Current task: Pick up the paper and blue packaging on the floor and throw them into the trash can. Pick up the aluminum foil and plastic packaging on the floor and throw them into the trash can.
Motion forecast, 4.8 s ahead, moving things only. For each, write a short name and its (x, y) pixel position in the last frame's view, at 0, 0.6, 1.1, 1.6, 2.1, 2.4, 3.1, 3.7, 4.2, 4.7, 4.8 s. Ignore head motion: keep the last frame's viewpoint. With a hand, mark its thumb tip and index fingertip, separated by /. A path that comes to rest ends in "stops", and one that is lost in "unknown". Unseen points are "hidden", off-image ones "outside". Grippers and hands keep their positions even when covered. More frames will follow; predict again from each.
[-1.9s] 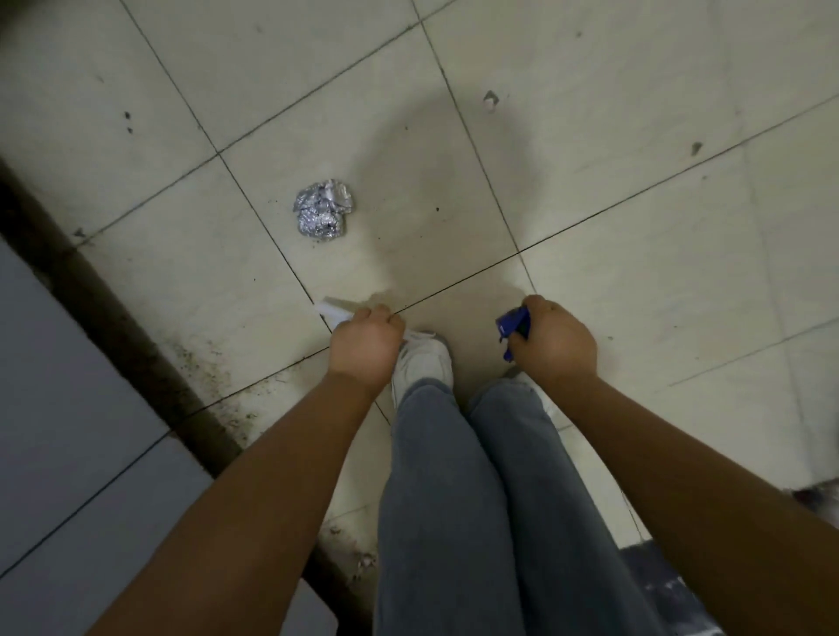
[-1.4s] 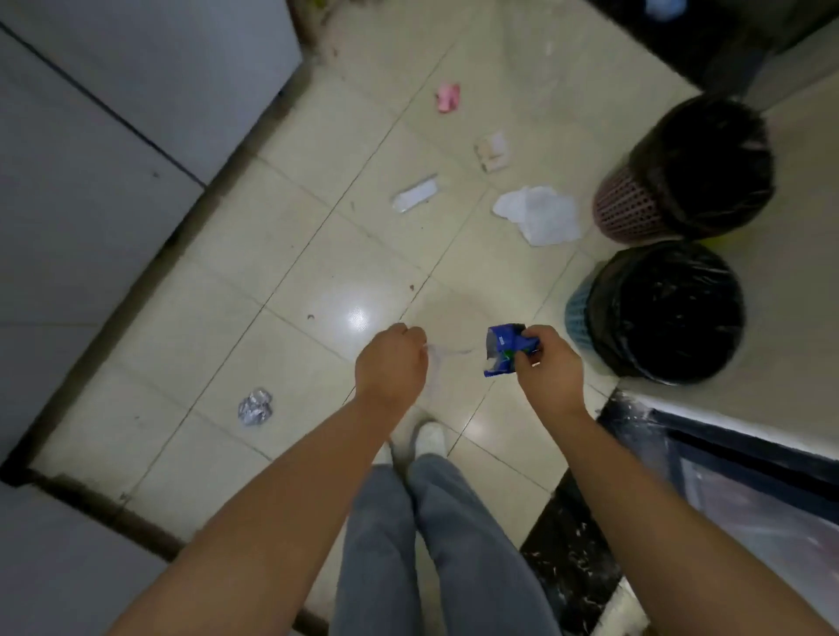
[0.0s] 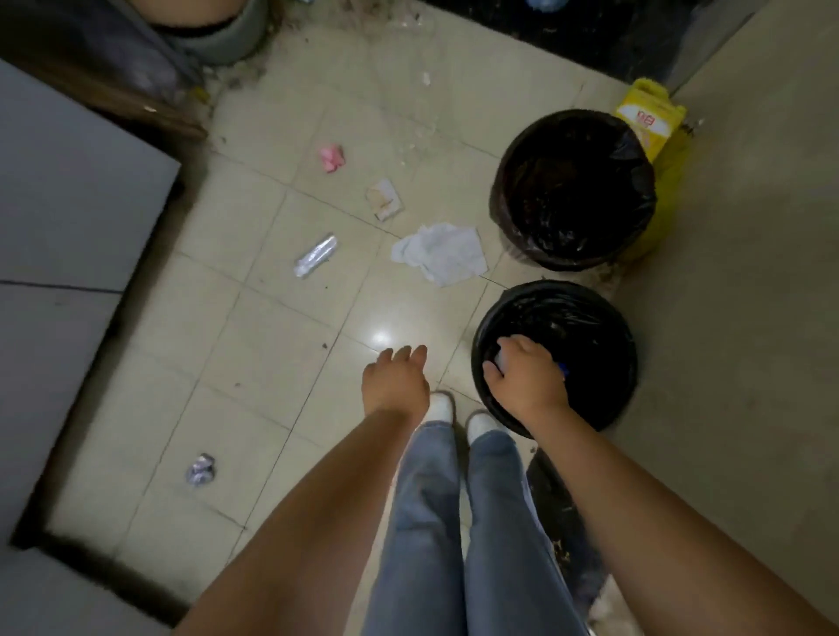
crumpled aluminum foil ball: (201, 469) (201, 469) (201, 469) (196, 468) (222, 325) (255, 305) (241, 317) (450, 374) (584, 342) (558, 277) (552, 262)
small clear plastic packet: (316, 254) (316, 254) (316, 254) (316, 254) (316, 254) (328, 260) (356, 341) (575, 441) (546, 362) stops
left hand: (415, 369)/(415, 341) (73, 626)/(65, 601) (90, 546)/(81, 549) (199, 468)/(184, 473) (218, 332)/(206, 326) (249, 310)/(243, 308) (242, 322)/(232, 317) (450, 384)/(428, 362) (559, 365)/(556, 333) (439, 219)/(457, 193) (380, 180)/(396, 155)
right hand: (487, 360)/(501, 337) (89, 498)/(86, 447) (93, 490)/(90, 465) (231, 395)/(228, 388) (269, 297)/(269, 287) (305, 269)/(303, 260) (311, 325)/(319, 332) (579, 478)/(575, 481) (610, 421)/(611, 420) (516, 247)/(546, 226) (477, 209)/(508, 189)

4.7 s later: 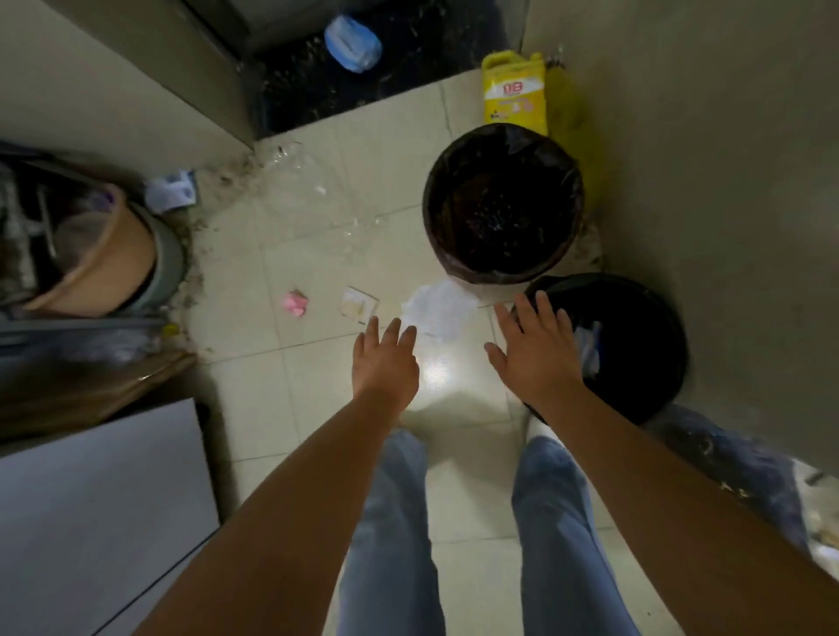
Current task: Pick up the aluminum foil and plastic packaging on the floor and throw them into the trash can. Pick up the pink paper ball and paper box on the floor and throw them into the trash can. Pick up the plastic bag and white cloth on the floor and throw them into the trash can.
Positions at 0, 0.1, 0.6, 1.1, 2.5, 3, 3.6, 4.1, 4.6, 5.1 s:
pink paper ball: (295, 303) (295, 303) (295, 303) (294, 303) (453, 348) (573, 350) hidden hidden hidden hidden
small beige paper box: (358, 306) (358, 306) (358, 306) (358, 306) (522, 388) (620, 365) (539, 302) hidden hidden hidden
large transparent plastic bag: (319, 197) (319, 197) (319, 197) (319, 197) (319, 197) (319, 197) (319, 197) (319, 197) (319, 197) (323, 229)
white cloth: (439, 309) (439, 309) (439, 309) (439, 309) (439, 309) (439, 309) (439, 309) (439, 309) (435, 309) (394, 290)
left hand: (409, 350)/(408, 313) (342, 353)/(340, 318) (155, 341)/(164, 323) (274, 310)/(280, 292) (431, 325)/(430, 321) (571, 346)/(553, 337) (369, 262)/(365, 243) (278, 237)/(282, 226) (322, 255)/(331, 239) (304, 276)/(307, 271)
right hand: (487, 337)/(498, 293) (433, 330)/(445, 287) (241, 337)/(269, 312) (336, 315)/(350, 300) (540, 399)/(541, 406) (619, 401)/(612, 403) (459, 301)/(482, 274) (345, 306)/(365, 304) (392, 308)/(412, 305) (376, 307)/(369, 303)

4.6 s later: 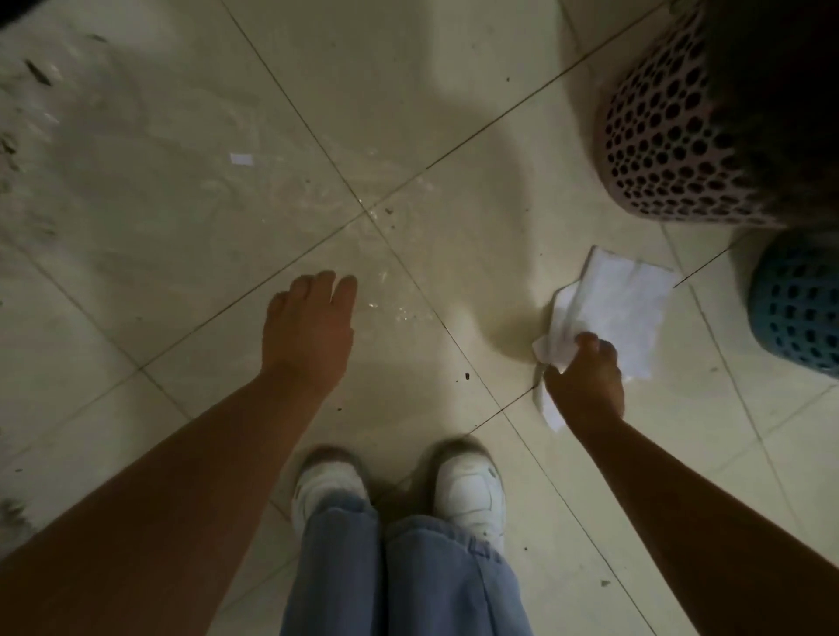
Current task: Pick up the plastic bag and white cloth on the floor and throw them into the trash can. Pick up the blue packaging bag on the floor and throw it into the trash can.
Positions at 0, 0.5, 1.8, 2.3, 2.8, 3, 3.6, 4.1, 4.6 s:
large transparent plastic bag: (282, 197) (361, 263) hidden outside outside outside stops
white cloth: (606, 324) (554, 334) outside outside outside outside outside stops
left hand: (338, 323)/(337, 272) (358, 418)/(379, 413) unknown
right hand: (548, 367)/(575, 340) (561, 397)/(559, 402) unknown

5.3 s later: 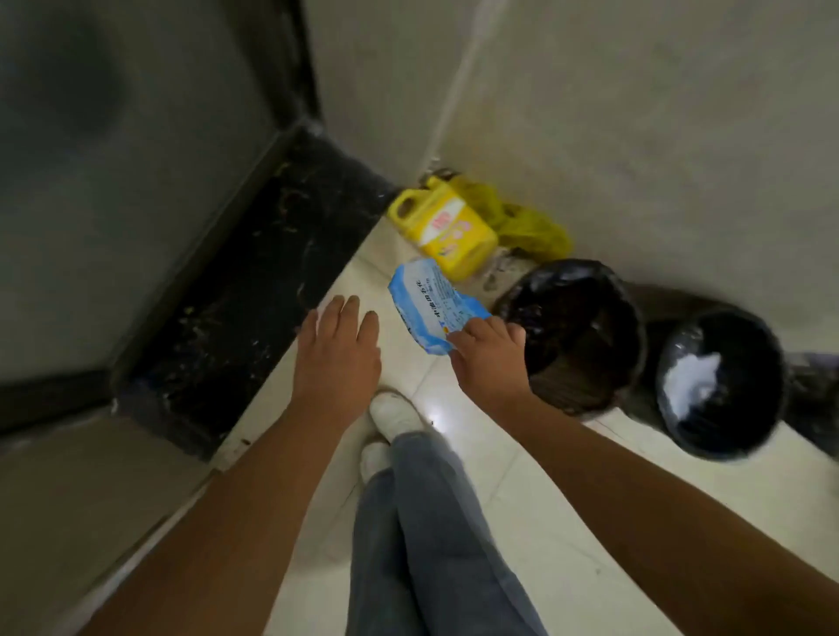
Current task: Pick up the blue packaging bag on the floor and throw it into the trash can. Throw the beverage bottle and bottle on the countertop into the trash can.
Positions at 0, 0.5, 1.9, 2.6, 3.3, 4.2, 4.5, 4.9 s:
light blue packaging bag: (434, 307) (803, 424) (709, 403) stops
left hand: (358, 397)/(352, 360) (693, 478)/(704, 432) (831, 494)/(827, 482) outside unknown
right hand: (462, 379)/(454, 370) (779, 484)/(784, 475) outside unknown

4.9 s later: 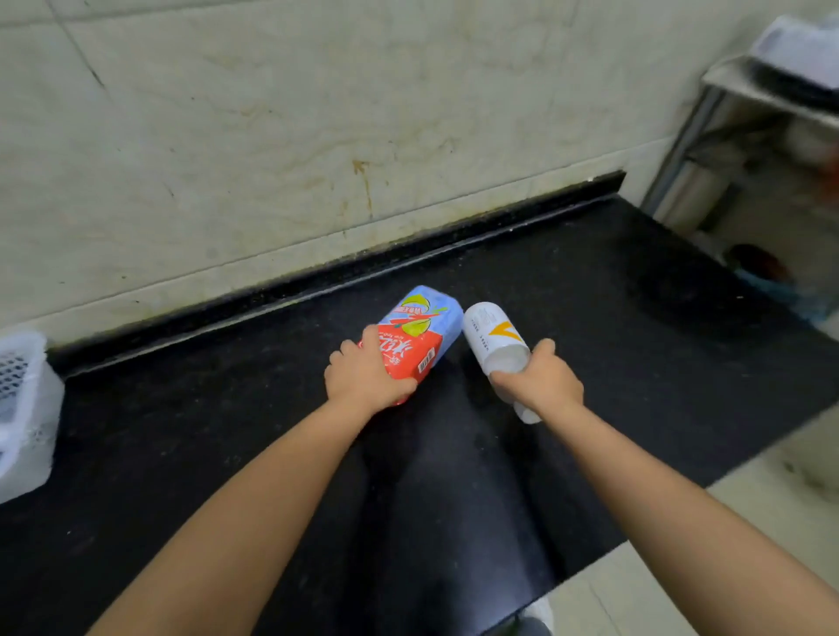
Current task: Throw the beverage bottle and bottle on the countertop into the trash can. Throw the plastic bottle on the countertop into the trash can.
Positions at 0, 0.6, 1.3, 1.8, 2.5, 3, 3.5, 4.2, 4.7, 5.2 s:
red and blue beverage bottle: (410, 340) outside outside outside outside stops
clear bottle with white and orange label: (502, 355) outside hidden outside outside outside stops
left hand: (414, 383)/(370, 336) outside unknown
right hand: (495, 377)/(531, 364) outside unknown

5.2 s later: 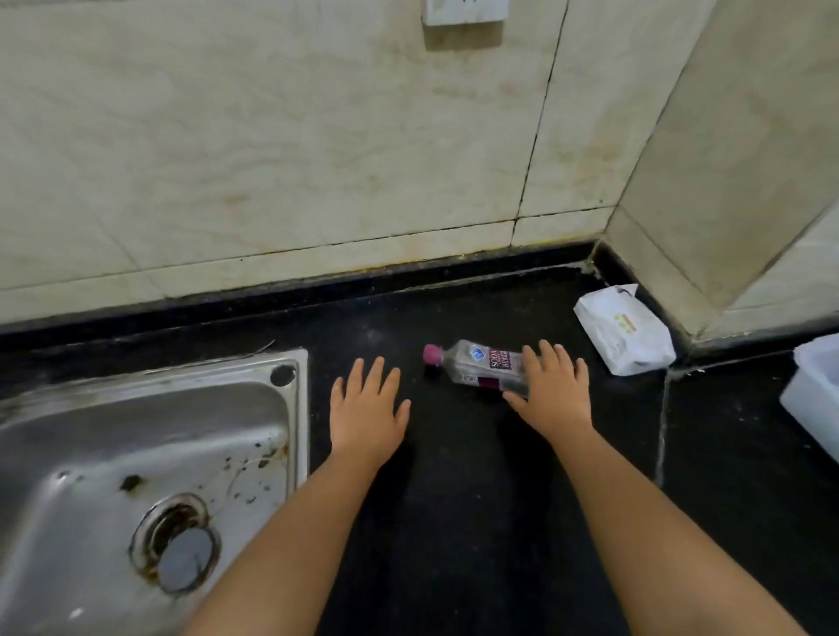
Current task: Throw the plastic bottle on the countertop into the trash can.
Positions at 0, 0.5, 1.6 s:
soda water bottle with pink cap: (485, 365) (497, 385) hidden
left hand: (407, 394)/(393, 357) (431, 393)/(422, 353) unknown
right hand: (505, 389)/(525, 342) (513, 425)/(524, 376) unknown

